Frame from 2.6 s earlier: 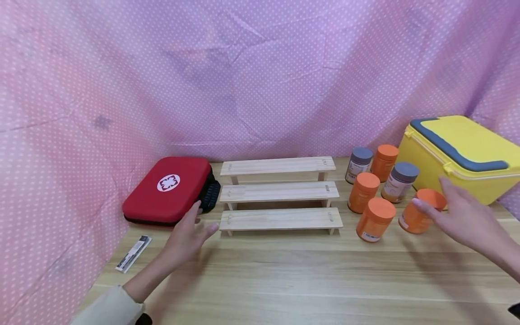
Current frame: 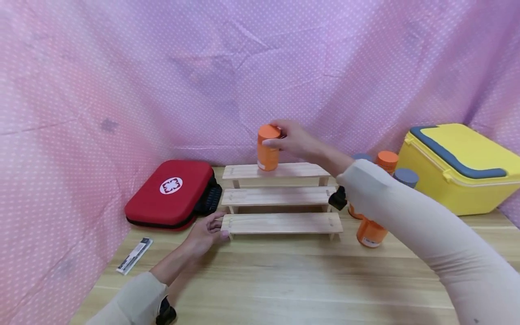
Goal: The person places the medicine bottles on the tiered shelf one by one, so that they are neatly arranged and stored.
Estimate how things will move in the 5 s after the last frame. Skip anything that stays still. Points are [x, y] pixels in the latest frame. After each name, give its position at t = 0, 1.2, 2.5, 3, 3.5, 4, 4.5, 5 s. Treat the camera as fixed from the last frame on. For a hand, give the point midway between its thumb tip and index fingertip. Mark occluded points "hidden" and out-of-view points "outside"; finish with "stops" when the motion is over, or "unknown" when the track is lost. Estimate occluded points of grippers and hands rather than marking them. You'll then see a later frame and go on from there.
orange medicine bottle: [268, 147] [256, 154] stops
orange medicine bottle: [372, 233] [372, 233] [374, 224] [375, 223] [351, 177] [308, 152] [301, 153] [301, 153]
right hand: [261, 139] [316, 154] [379, 213] [382, 210] [361, 164] [309, 137] [300, 138] [305, 134]

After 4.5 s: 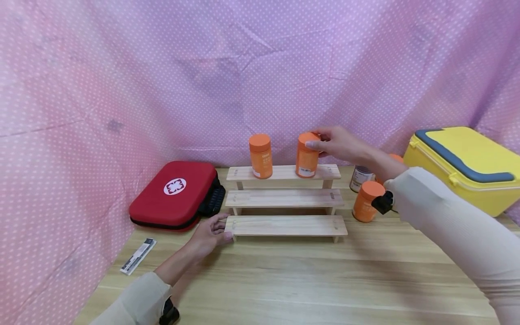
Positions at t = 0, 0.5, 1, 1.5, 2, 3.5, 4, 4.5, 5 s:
gray-capped medicine bottle: [400, 194] [400, 194] [400, 194] [400, 194] [402, 191] [341, 164] [275, 179] [265, 185] [265, 185]
right hand: [305, 140] [311, 136] [379, 154] [412, 173] [409, 180] [346, 149] [271, 168] [258, 174] [260, 172]

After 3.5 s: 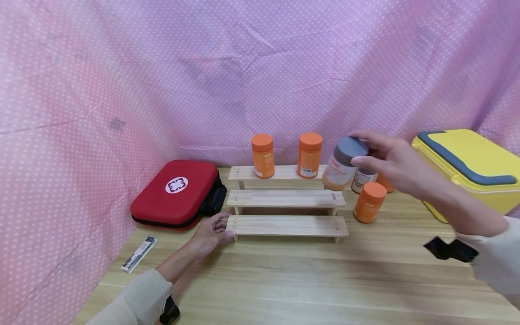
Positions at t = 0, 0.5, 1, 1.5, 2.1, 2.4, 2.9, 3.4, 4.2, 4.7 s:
gray-capped medicine bottle: [344, 163] [278, 179] [267, 185] stops
orange medicine bottle: [370, 202] [370, 202] [370, 202] [370, 202] [370, 202] [370, 202] [369, 201] [370, 202] [376, 202] [381, 180]
right hand: [349, 149] [273, 168] [261, 173] [262, 172] [338, 177] [377, 174] [376, 191] [373, 192] [382, 191] [391, 168]

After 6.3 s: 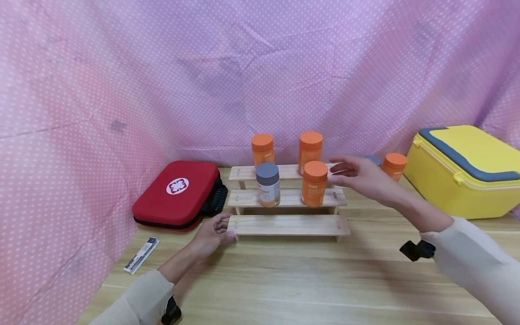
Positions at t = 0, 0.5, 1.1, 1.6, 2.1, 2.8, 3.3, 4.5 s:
orange medicine bottle: [393, 167] [393, 167] [393, 167] [391, 172] [391, 172] [388, 188] [364, 208] [271, 216]
right hand: [329, 171] [377, 175] [386, 149] [393, 151] [394, 158] [395, 179] [369, 196] [261, 208]

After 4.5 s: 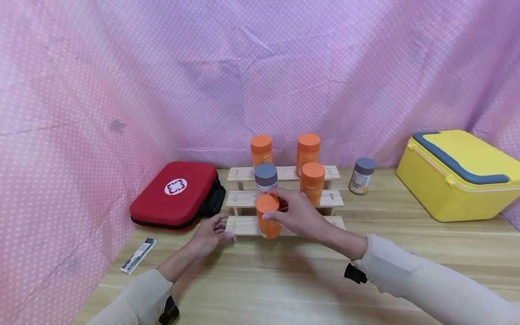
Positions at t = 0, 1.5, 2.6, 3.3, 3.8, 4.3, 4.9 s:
gray-capped medicine bottle: [362, 176] [362, 176] [363, 175] [381, 193] [380, 205] [338, 212] [319, 213]
right hand: [260, 208] [373, 173] [366, 164] [389, 182] [389, 193] [343, 200] [320, 204]

